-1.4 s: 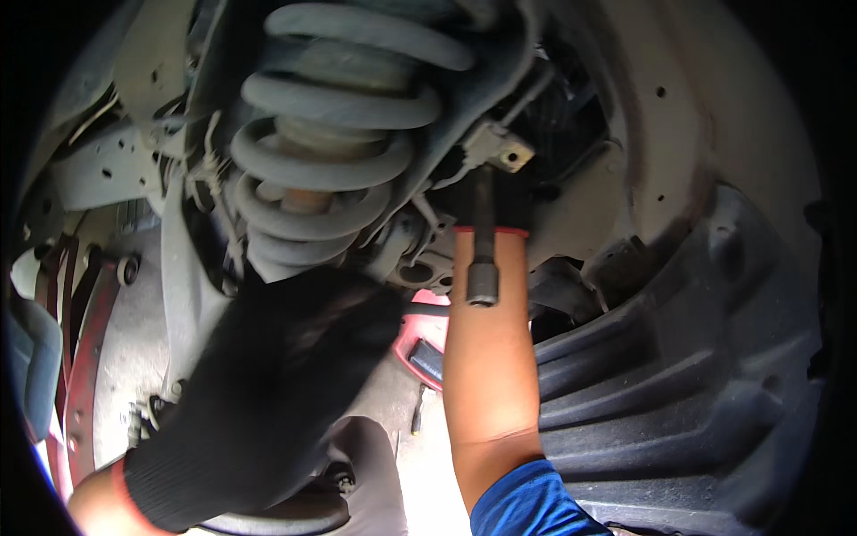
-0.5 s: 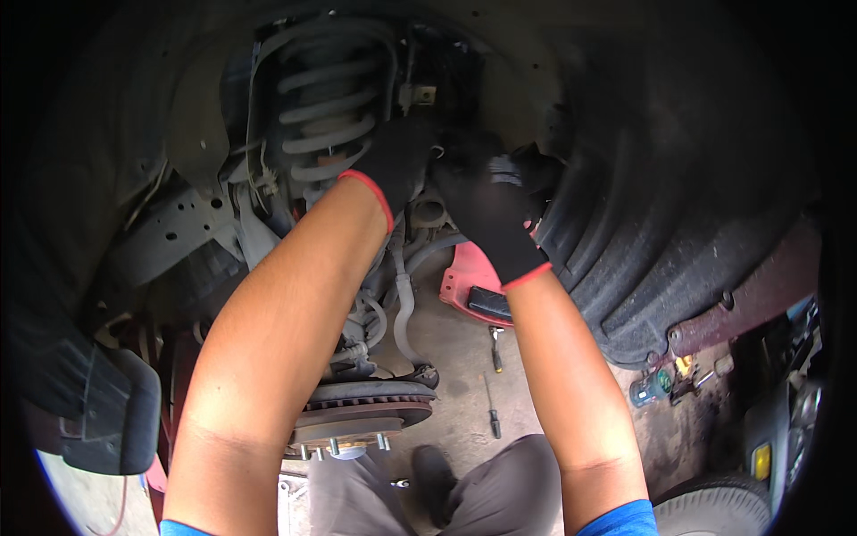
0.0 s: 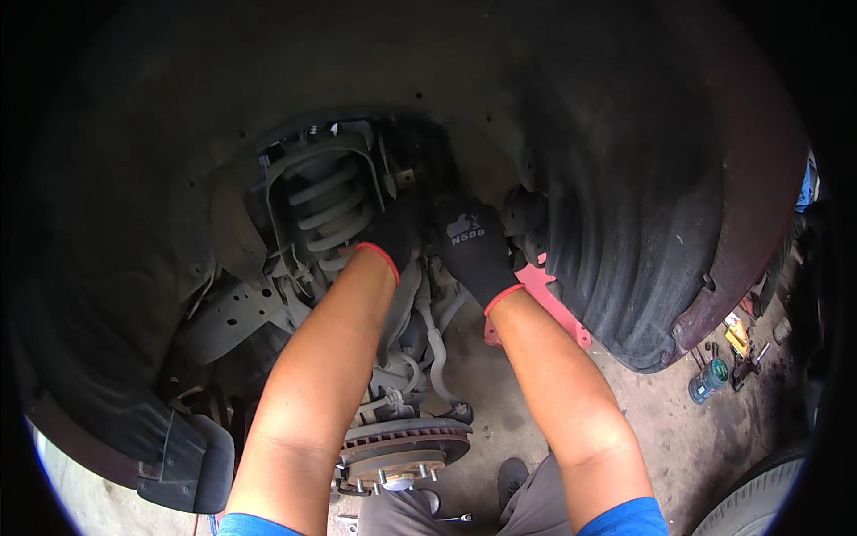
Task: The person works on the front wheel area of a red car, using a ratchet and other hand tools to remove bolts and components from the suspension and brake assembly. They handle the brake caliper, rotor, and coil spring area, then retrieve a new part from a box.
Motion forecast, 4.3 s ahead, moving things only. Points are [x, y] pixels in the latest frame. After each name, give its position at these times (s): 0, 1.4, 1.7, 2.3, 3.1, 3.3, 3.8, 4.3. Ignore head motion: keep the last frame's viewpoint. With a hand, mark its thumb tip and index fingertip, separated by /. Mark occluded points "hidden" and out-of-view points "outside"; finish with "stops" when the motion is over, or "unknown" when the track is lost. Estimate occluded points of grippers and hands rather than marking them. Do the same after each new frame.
large ratchet with green and black handle: hidden hidden hidden hidden hidden [596, 522] [562, 527] [555, 454]
left hand: [431, 196]/[446, 198] [388, 177]/[419, 175] [382, 170]/[415, 165] [403, 176]/[417, 179] [404, 183]/[401, 184] [410, 168]/[411, 152] [367, 170]/[376, 150] [404, 162]/[409, 162]
right hand: [440, 230]/[442, 209] [403, 197]/[405, 174] [396, 191]/[413, 158] [414, 222]/[434, 217] [481, 348]/[494, 339] [555, 411]/[548, 405] [552, 529]/[567, 524] [550, 452]/[552, 452]

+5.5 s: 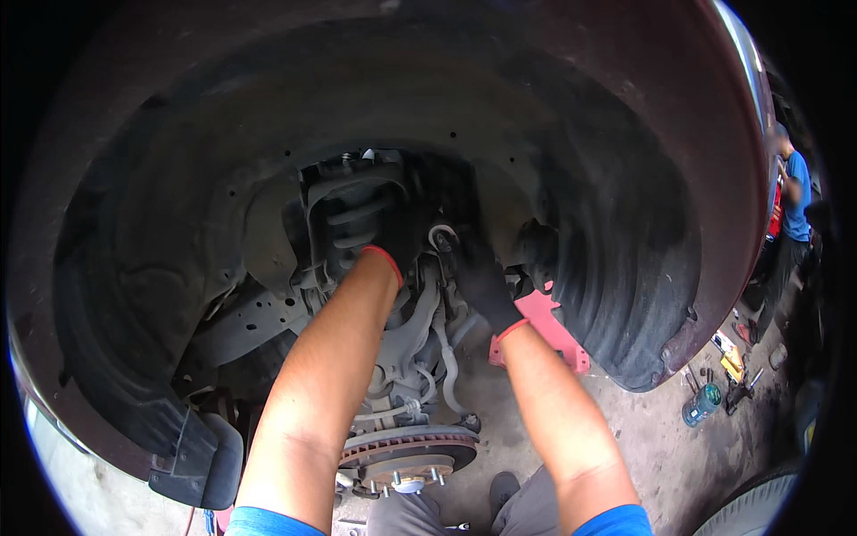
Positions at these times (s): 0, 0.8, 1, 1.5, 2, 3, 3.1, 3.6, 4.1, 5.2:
large ratchet with green and black handle: [455, 260] [461, 253] [464, 249] [474, 267] [462, 278] [450, 285] [449, 285] [451, 284] [484, 268] [492, 252]
left hand: [434, 193]/[431, 195] [425, 189]/[446, 182] [426, 189]/[444, 181] [411, 204]/[425, 210] [426, 192]/[435, 203] [439, 202]/[440, 215] [438, 205]/[437, 217] [439, 199]/[442, 210] [440, 196]/[447, 202] [412, 189]/[432, 172]
right hand: [441, 247]/[449, 228] [436, 239]/[444, 214] [444, 244]/[452, 217] [465, 283]/[478, 287] [452, 288]/[457, 303] [436, 294]/[434, 314] [436, 295]/[432, 313] [441, 295]/[436, 313] [481, 280]/[489, 292] [490, 263]/[501, 267]

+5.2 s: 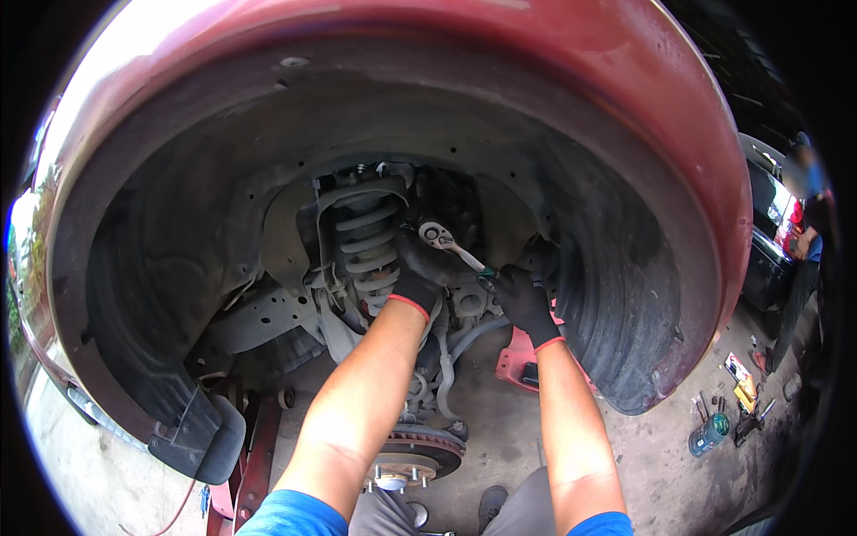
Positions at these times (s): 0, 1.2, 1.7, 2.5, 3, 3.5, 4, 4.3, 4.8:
large ratchet with green and black handle: [479, 267] [443, 289] [434, 291] [513, 253] [512, 243] [472, 276] [462, 287] [459, 287] [490, 257]
left hand: [416, 204]/[434, 190] [428, 206]/[432, 220] [433, 206]/[436, 220] [462, 223]/[464, 218] [453, 238]/[450, 220] [422, 207]/[436, 203] [422, 213]/[418, 229] [427, 214]/[437, 214] [421, 220]/[439, 216]
right hand: [489, 279]/[501, 284] [443, 301]/[439, 315] [433, 304]/[429, 323] [528, 275]/[531, 259] [533, 259]/[537, 248] [480, 295]/[482, 292] [464, 302]/[473, 311] [467, 304]/[474, 310] [508, 270]/[515, 263]

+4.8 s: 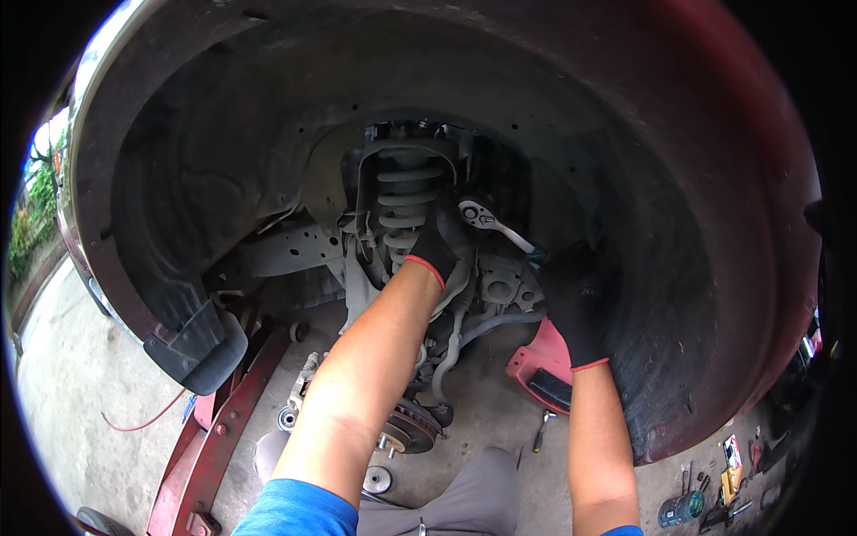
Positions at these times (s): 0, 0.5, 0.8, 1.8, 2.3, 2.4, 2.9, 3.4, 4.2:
large ratchet with green and black handle: [528, 248] [518, 244] [508, 257] [484, 267] [476, 268] [474, 268] [466, 270] [460, 269] [475, 277]
left hand: [466, 190]/[486, 191] [457, 172]/[475, 170] [451, 177]/[463, 181] [462, 172]/[472, 183] [465, 168]/[474, 185] [465, 167]/[475, 185] [474, 181]/[485, 194] [479, 195]/[482, 205] [474, 178]/[477, 186]
right hand: [542, 268]/[552, 262] [541, 282]/[532, 264] [519, 277]/[521, 278] [484, 284]/[481, 293] [476, 284]/[469, 291] [474, 285]/[466, 293] [465, 285]/[457, 298] [459, 284]/[449, 293] [478, 292]/[471, 300]

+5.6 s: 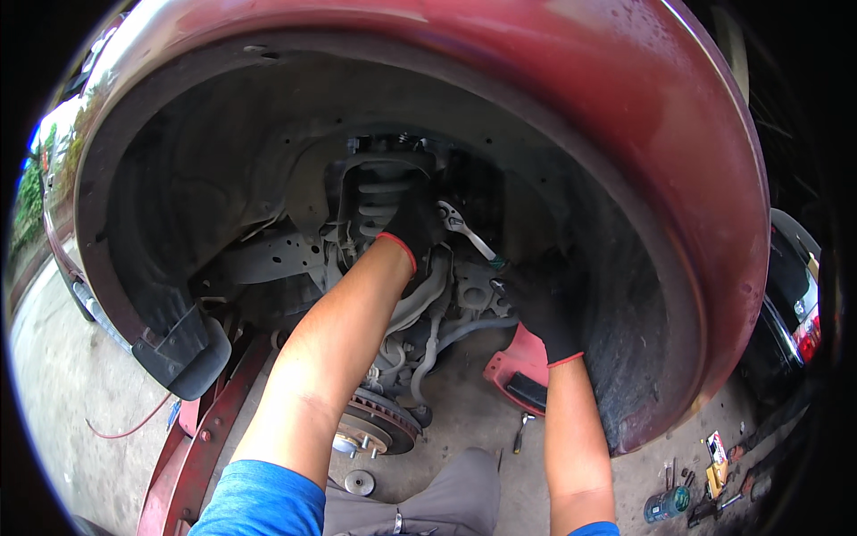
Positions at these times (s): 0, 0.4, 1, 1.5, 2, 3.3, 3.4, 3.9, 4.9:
large ratchet with green and black handle: [491, 257] [484, 260] [471, 270] [459, 275] [452, 275] [438, 281] [436, 282] [456, 284] [492, 269]
left hand: [442, 178]/[453, 179] [426, 186]/[447, 182] [428, 173]/[450, 184] [440, 180]/[447, 200] [447, 184]/[445, 201] [458, 198]/[456, 212] [456, 194]/[458, 210] [454, 195]/[455, 204] [446, 201]/[459, 197]
right hand: [503, 285]/[509, 276] [494, 286]/[495, 282] [469, 300]/[478, 289] [450, 308]/[459, 299] [438, 308]/[447, 299] [416, 308]/[426, 300] [414, 306]/[424, 299] [442, 312]/[450, 305] [501, 296]/[514, 279]

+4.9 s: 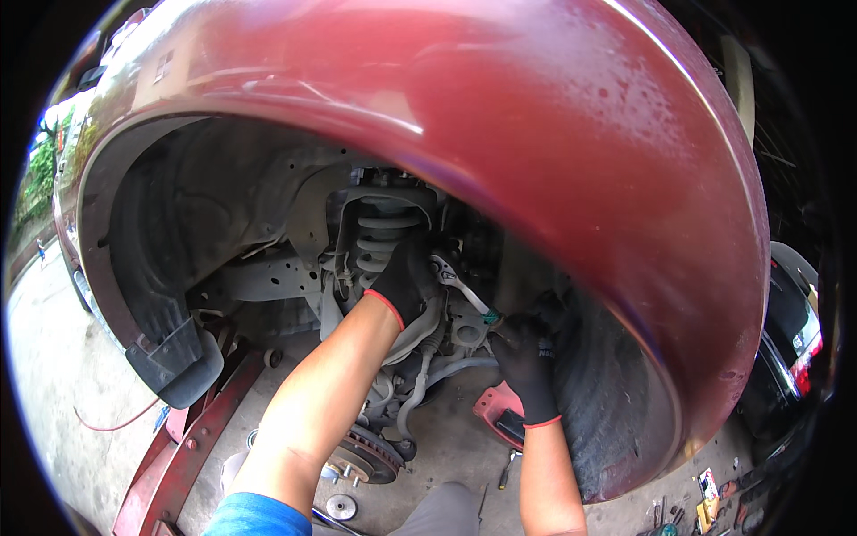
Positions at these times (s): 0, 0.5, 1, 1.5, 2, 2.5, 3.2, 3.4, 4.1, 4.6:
socket on long extension bar: hidden hidden hidden hidden [442, 291] [446, 318] [443, 305] [447, 302] [458, 302] [477, 305]
large ratchet with green and black handle: [485, 311] [490, 317] [455, 290] [471, 415] hidden hidden hidden hidden hidden hidden
left hand: [444, 240]/[456, 237] [453, 268]/[463, 261] [452, 264]/[465, 256] [457, 238]/[468, 236] [437, 250]/[453, 250] [444, 309]/[462, 315] [431, 278]/[456, 285] [436, 276]/[459, 285] [455, 286]/[467, 289] [483, 303]/[499, 307]
right hand: [492, 339]/[506, 322] [495, 337]/[503, 315] [446, 285]/[458, 269] [467, 413]/[463, 418] outside [477, 473]/[477, 476] [459, 216]/[454, 205] [452, 210]/[449, 205] [453, 194]/[453, 199] [471, 231]/[467, 202]

